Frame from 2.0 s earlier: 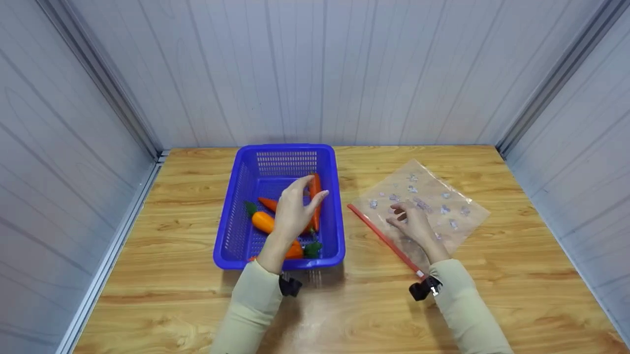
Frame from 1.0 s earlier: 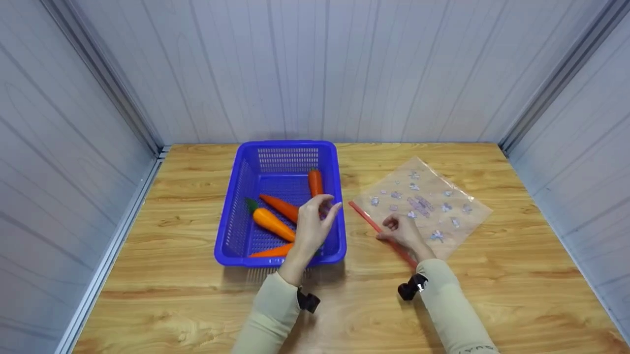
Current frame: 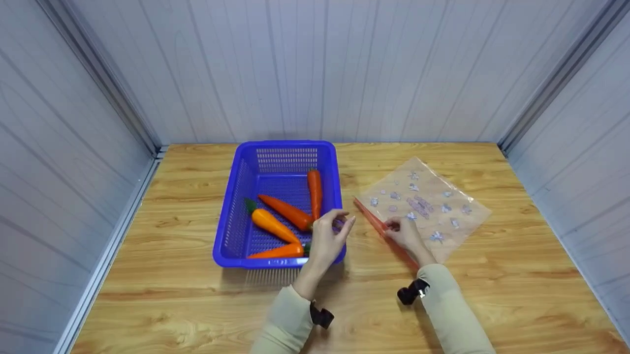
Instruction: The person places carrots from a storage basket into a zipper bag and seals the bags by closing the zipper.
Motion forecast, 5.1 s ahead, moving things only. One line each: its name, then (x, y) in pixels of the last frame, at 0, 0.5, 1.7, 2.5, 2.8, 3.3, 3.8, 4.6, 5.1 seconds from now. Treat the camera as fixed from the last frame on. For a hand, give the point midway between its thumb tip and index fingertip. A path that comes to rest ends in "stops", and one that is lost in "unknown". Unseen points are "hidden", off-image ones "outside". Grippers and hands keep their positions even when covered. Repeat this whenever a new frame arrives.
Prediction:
clear printed zipper bag with red seal: (420, 210) (419, 216) (400, 226) (392, 222) (391, 217) stops
left hand: (350, 214) (357, 218) (374, 220) (353, 218) (348, 218) (346, 217) (353, 211) (329, 193) (307, 181)
right hand: (382, 228) (380, 224) (375, 216) (393, 206) (406, 202) (412, 199) (402, 199) stops

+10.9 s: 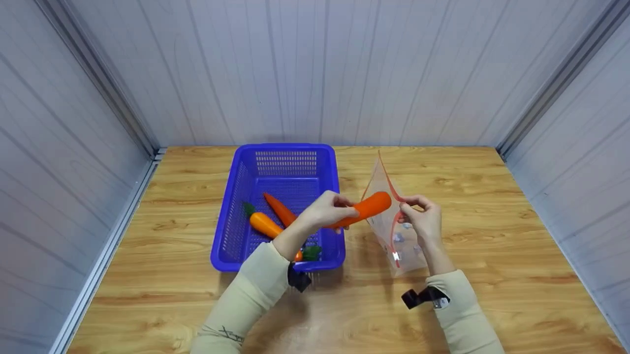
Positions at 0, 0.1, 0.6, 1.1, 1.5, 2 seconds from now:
red-orange carrot without leaves: (363, 209) (363, 211) (364, 209) (372, 229) stops
left hand: (355, 209) (356, 210) (355, 211) (350, 202) (336, 195) (312, 187)

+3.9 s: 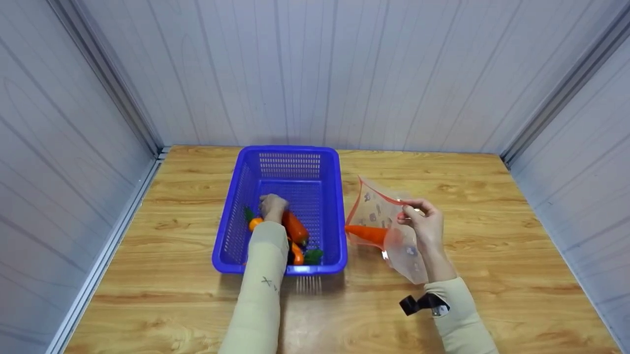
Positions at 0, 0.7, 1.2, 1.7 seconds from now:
red-orange carrot without leaves: (290, 221) (290, 218) (289, 202) (293, 180)
left hand: (272, 201) (275, 203) (273, 185) (278, 165)

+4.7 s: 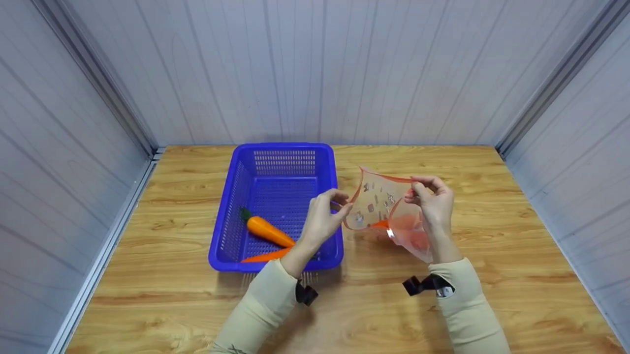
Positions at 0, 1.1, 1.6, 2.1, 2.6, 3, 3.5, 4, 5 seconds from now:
orange carrot with green leaves: (275, 256) (275, 256) (275, 256) (281, 255) (282, 252) (282, 251) (286, 237) (293, 220) (341, 213)
left hand: (348, 200) (296, 222) (283, 232) (282, 246) (280, 253) (283, 250) (285, 236) (292, 220) (339, 211)

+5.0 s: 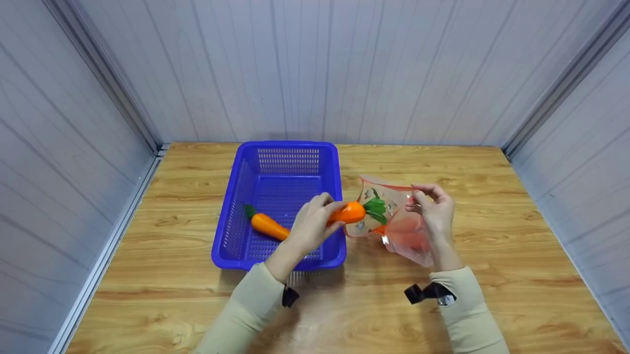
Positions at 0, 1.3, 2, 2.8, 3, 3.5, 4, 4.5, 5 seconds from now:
orange carrot with green leaves: (345, 213) (387, 213) (388, 222) (380, 228) stops
left hand: (343, 211) (385, 215) (387, 213) (383, 211) (376, 210) (353, 217) (317, 216) (289, 219) (271, 222)

